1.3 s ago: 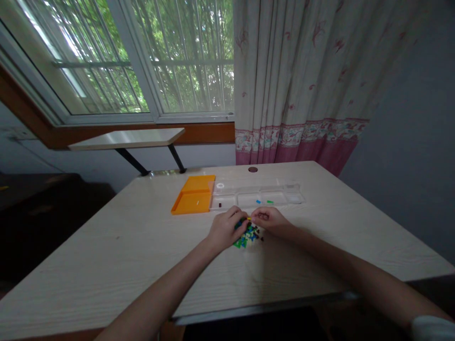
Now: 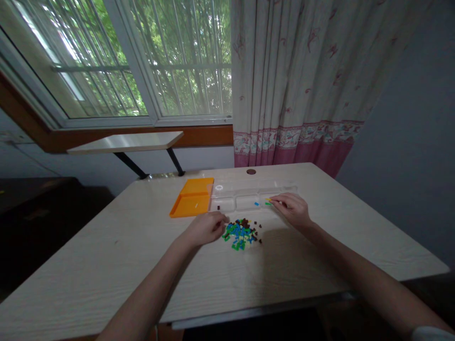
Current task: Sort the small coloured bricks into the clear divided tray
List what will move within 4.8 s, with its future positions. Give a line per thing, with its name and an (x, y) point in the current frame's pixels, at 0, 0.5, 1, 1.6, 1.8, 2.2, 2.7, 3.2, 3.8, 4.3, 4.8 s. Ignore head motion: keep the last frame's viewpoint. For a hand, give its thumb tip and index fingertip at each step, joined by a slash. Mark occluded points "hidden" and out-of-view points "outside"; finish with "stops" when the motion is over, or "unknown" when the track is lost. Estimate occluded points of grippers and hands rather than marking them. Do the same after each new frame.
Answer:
yellow brick: (269, 199) (272, 198) (288, 194) (288, 198) stops
small green brick: hidden hidden hidden hidden hidden hidden (247, 226) (248, 225) (268, 200) stops
left hand: (223, 226)/(228, 224) (224, 229)/(227, 229) (222, 228)/(225, 230) (230, 220)/(232, 223) (239, 221)/(241, 226) (243, 224)/(245, 228) (244, 226)/(246, 226) (245, 226)/(246, 226) (227, 224)/(232, 223) stops
right hand: (273, 201)/(271, 201) (275, 201)/(273, 200) (292, 194)/(289, 194) (276, 202)/(271, 202) (252, 223)/(248, 220) (251, 228)/(249, 227) (251, 226)/(250, 225) (251, 226)/(250, 224) (273, 202)/(271, 202) (270, 204)/(268, 203) (275, 197)/(273, 197)

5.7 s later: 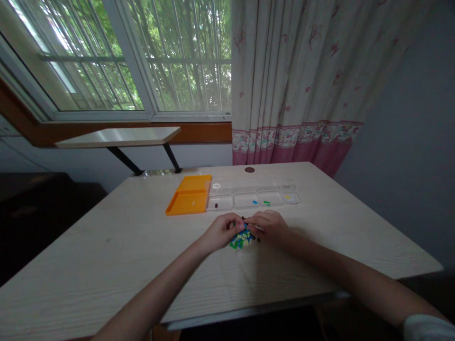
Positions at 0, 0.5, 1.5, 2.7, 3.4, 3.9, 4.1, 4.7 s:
small blue brick: hidden (252, 216) (265, 200) (253, 206) stops
left hand: (245, 227)/(243, 228) (234, 219)/(235, 221) (217, 234)/(222, 233) (239, 223)/(240, 226) (236, 219)/(238, 221) (225, 221)/(230, 221) stops
right hand: (249, 227)/(246, 224) (255, 218)/(252, 217) (267, 203)/(265, 200) (243, 230)/(242, 229) (250, 221)/(247, 221) (269, 204)/(266, 203) (269, 204)/(267, 203) (272, 197)/(270, 196)

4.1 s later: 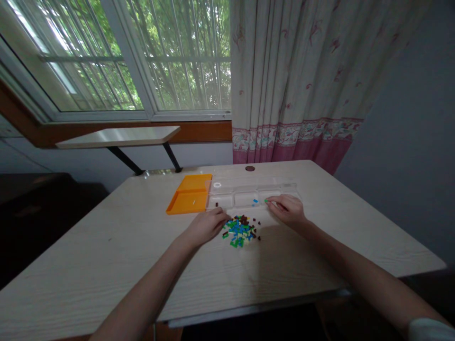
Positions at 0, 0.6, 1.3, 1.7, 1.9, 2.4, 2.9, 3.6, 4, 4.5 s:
small dark brown brick: hidden hidden hidden hidden hidden hidden hidden (238, 214) (226, 203) (213, 199)
left hand: (225, 221)/(232, 221) (226, 221)/(230, 220) (224, 217)/(225, 218) (226, 217)/(229, 218) (235, 221)/(237, 222) (241, 228)/(243, 227) (241, 225)/(243, 225) (235, 216)/(236, 216) (222, 207)/(224, 206) (211, 202)/(211, 202)
right hand: (269, 203)/(267, 202) (272, 196)/(270, 195) (267, 201)/(264, 200) (253, 221)/(249, 221) (250, 225)/(246, 222) (247, 229)/(246, 227) (248, 225)/(246, 224) (254, 216)/(253, 217) (257, 221)/(254, 218) (262, 216)/(261, 218)

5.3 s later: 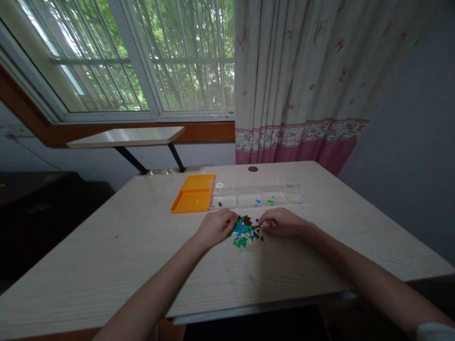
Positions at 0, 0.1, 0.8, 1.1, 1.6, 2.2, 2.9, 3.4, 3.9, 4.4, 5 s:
long brown brick: hidden hidden hidden hidden hidden hidden hidden hidden hidden (245, 218) (232, 201)
left hand: (235, 220)/(237, 220) (236, 221)/(238, 221) (245, 228)/(244, 225) (250, 230)/(248, 226) (247, 228)/(250, 224) (232, 210)/(233, 208) (229, 208)/(229, 205) (222, 202)/(221, 200) (243, 223)/(245, 218) (239, 220)/(242, 217) (226, 207)/(228, 203)
right hand: (266, 229)/(259, 226) (265, 229)/(259, 227) (257, 225)/(255, 226) (252, 226)/(252, 231) (252, 227)/(253, 231) (256, 223)/(247, 220) (256, 227)/(248, 225) (255, 219)/(249, 220) (253, 221)/(250, 219) (254, 219)/(251, 216) (255, 233)/(247, 228)

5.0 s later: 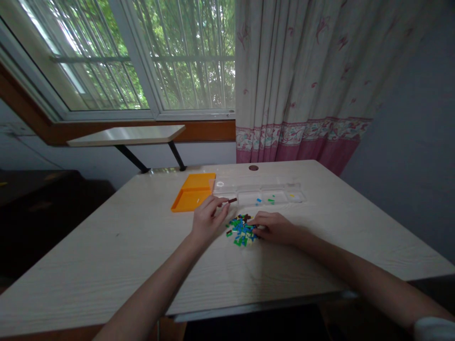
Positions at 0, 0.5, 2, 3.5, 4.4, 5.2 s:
long brown brick: (232, 200) (233, 200) (223, 207) stops
long green brick: hidden hidden hidden (266, 202) (275, 197) (275, 197)
left hand: (227, 206)/(229, 202) (227, 207)/(229, 203) (247, 228)/(247, 223) (227, 220)/(231, 222) (230, 220)/(239, 216) (238, 223)/(248, 217)
right hand: (256, 232)/(248, 227) (257, 231)/(251, 229) (253, 220)/(250, 219) (269, 205)/(266, 201) (277, 195)/(274, 191) (252, 220)/(250, 219)

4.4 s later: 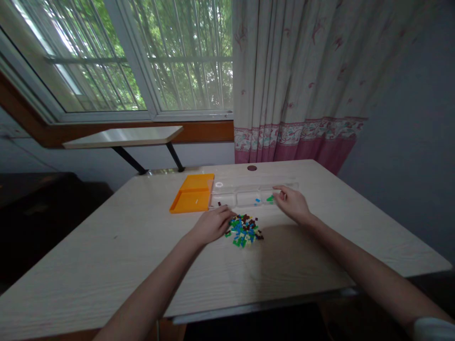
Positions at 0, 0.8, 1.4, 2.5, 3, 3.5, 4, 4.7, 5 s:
brown brick: hidden hidden (244, 218) (230, 205) (229, 203) (217, 198) (213, 198) (215, 204) (216, 207)
left hand: (229, 221)/(238, 216) (237, 223)/(247, 217) (240, 222)/(247, 219) (227, 209)/(229, 205) (226, 208)/(227, 204) (216, 201)/(215, 200) (217, 202)/(214, 199) (226, 207)/(227, 205) (236, 217)/(240, 216)
right hand: (275, 195)/(273, 190) (251, 220)/(249, 219) (251, 220)/(250, 220) (258, 218)/(255, 219) (258, 221)/(254, 220) (258, 221)/(256, 220) (258, 220)/(255, 220) (254, 222)/(248, 219) (254, 222)/(251, 222)

